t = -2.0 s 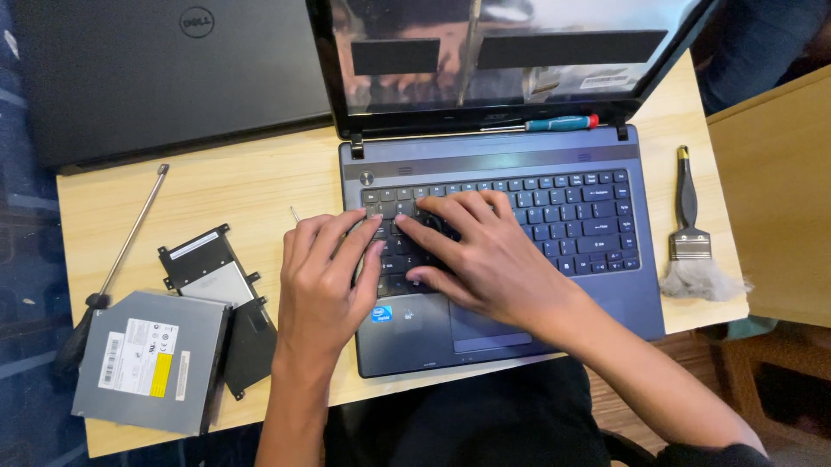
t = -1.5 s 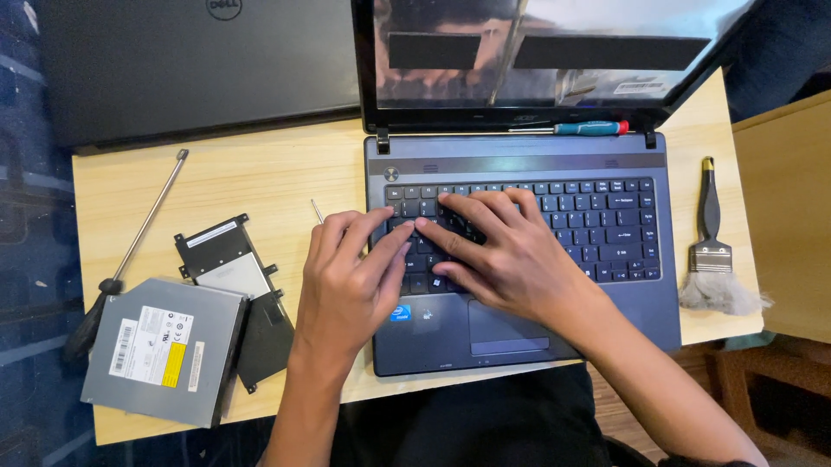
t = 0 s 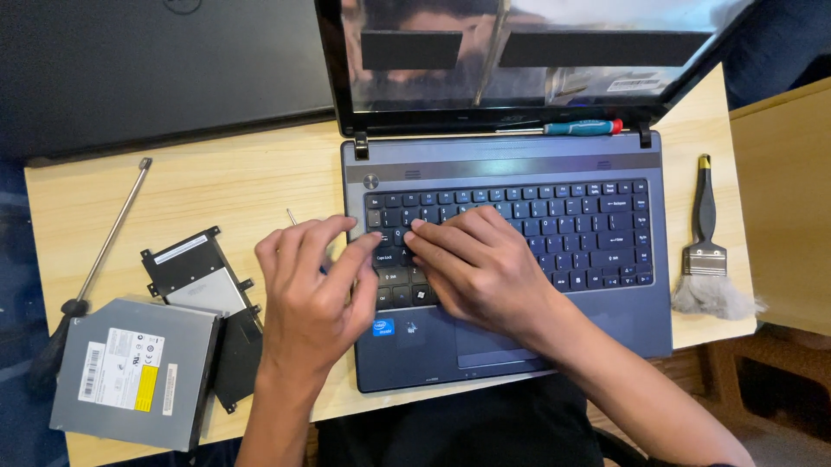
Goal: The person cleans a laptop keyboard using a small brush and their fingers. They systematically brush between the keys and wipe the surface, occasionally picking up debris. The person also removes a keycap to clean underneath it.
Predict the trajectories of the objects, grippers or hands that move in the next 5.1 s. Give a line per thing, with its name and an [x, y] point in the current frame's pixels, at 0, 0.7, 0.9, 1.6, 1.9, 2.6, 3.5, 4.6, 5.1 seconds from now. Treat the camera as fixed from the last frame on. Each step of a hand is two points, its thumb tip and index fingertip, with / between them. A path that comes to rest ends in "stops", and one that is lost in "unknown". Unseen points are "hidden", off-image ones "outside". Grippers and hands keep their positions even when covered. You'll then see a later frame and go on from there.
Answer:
small black keycap: [375, 218] hidden hidden hidden [377, 222] [348, 226] [366, 225] hidden hidden
left hand: [360, 257]/[376, 242] [360, 240]/[379, 236] [354, 254]/[374, 256] [376, 232]/[374, 218] [377, 237]/[373, 221] [352, 234]/[364, 212] [360, 226]/[369, 202] [357, 229]/[362, 207] [350, 238]/[346, 215]
right hand: [418, 251]/[407, 244] [457, 235]/[443, 225] [455, 236]/[444, 229] [447, 251]/[426, 238] [441, 247]/[422, 237] [382, 238]/[372, 213] [402, 219]/[401, 206] [372, 224]/[388, 237] [381, 240]/[384, 247]

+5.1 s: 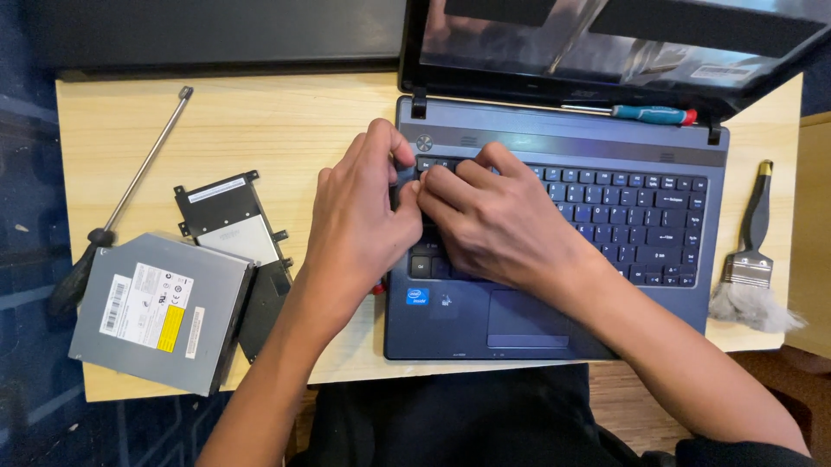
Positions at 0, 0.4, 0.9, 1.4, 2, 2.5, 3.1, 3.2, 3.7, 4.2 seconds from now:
small black keycap: hidden [435, 174] hidden hidden [438, 182] [438, 173] [442, 177] [446, 175] [450, 174] [456, 175]
left hand: [402, 193]/[403, 167] [416, 181]/[419, 165] [416, 176]/[422, 162] [417, 183]/[412, 155] [417, 174]/[418, 160] [406, 170]/[424, 159] [422, 181]/[435, 168] [428, 184]/[440, 169] [437, 186]/[445, 182] [448, 183]/[447, 193]
right hand: [440, 197]/[440, 205] [443, 181]/[437, 170] [447, 185]/[432, 177] [433, 207]/[453, 207] [448, 175]/[466, 190] [442, 182]/[443, 179] [452, 169]/[448, 176] [454, 169]/[449, 176] [459, 168]/[451, 178] [460, 166]/[459, 181]

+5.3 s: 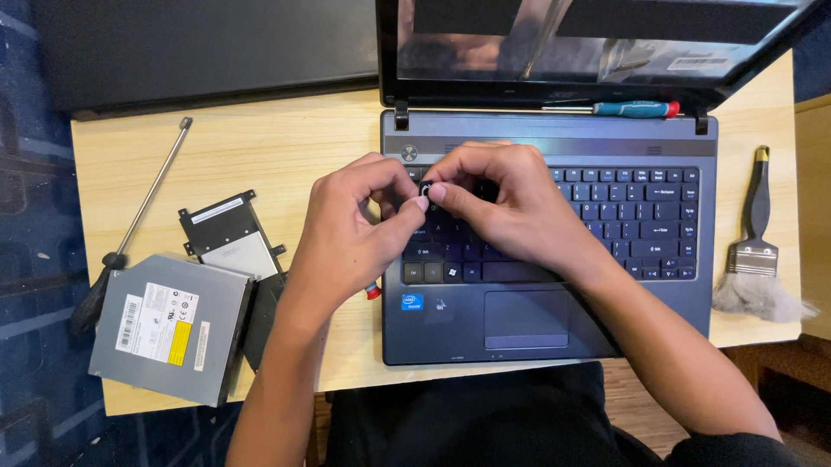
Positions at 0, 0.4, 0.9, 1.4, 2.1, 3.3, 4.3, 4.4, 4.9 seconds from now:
left hand: [421, 202]/[412, 218] [417, 199]/[417, 205] [419, 206]/[414, 209] [418, 204]/[413, 207] [411, 202]/[404, 201] [393, 201]/[389, 185] [401, 198]/[390, 176] [401, 198]/[388, 172] [391, 201]/[377, 164]
right hand: [427, 191]/[427, 197] [432, 187]/[431, 188] [430, 190]/[431, 196] [429, 193]/[434, 196] [434, 192]/[430, 199] [419, 193]/[418, 203] [418, 194]/[414, 186] [419, 192]/[413, 189] [428, 201]/[421, 206]

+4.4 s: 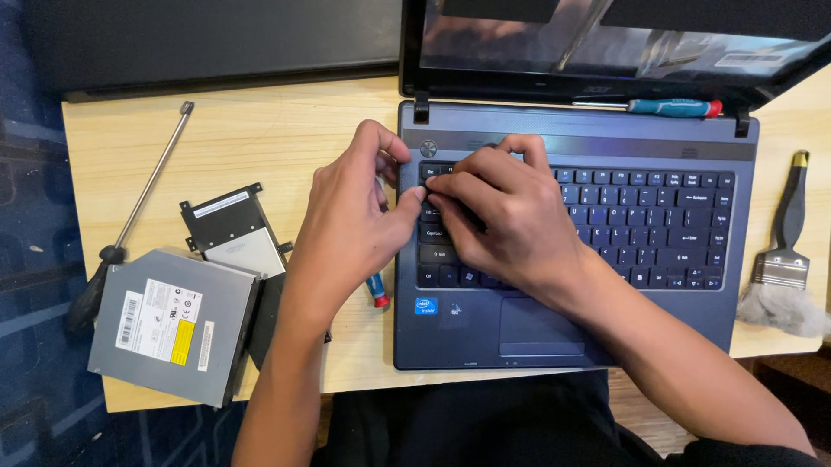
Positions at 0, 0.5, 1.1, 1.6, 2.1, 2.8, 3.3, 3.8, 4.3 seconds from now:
left hand: [417, 195]/[404, 167] [405, 198]/[392, 158] [428, 188]/[410, 160] [424, 190]/[402, 160] [423, 186]/[403, 156] [412, 168]/[409, 158] [407, 202]/[414, 158] [423, 188]/[410, 158] [425, 194]/[399, 154]
right hand: [437, 189]/[431, 186] [446, 200]/[438, 205] [449, 189]/[445, 186] [451, 186]/[448, 185] [457, 191]/[451, 193] [446, 191]/[448, 199] [442, 208]/[447, 210] [455, 193]/[449, 193] [470, 182]/[463, 184]

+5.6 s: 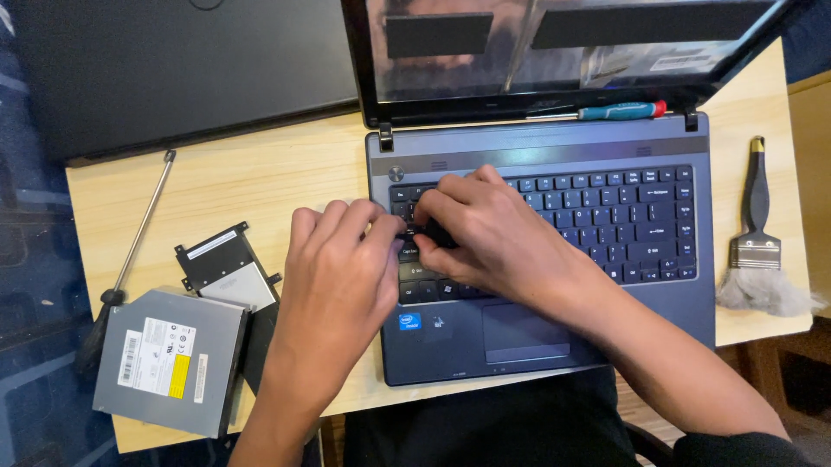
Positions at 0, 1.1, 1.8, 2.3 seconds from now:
left hand: [390, 245]/[398, 230] [395, 270]/[384, 273] [369, 242]/[396, 265] [382, 236]/[393, 260]
right hand: [421, 239]/[424, 225] [455, 220]/[453, 218] [457, 238]/[446, 232] [454, 234]/[450, 230]

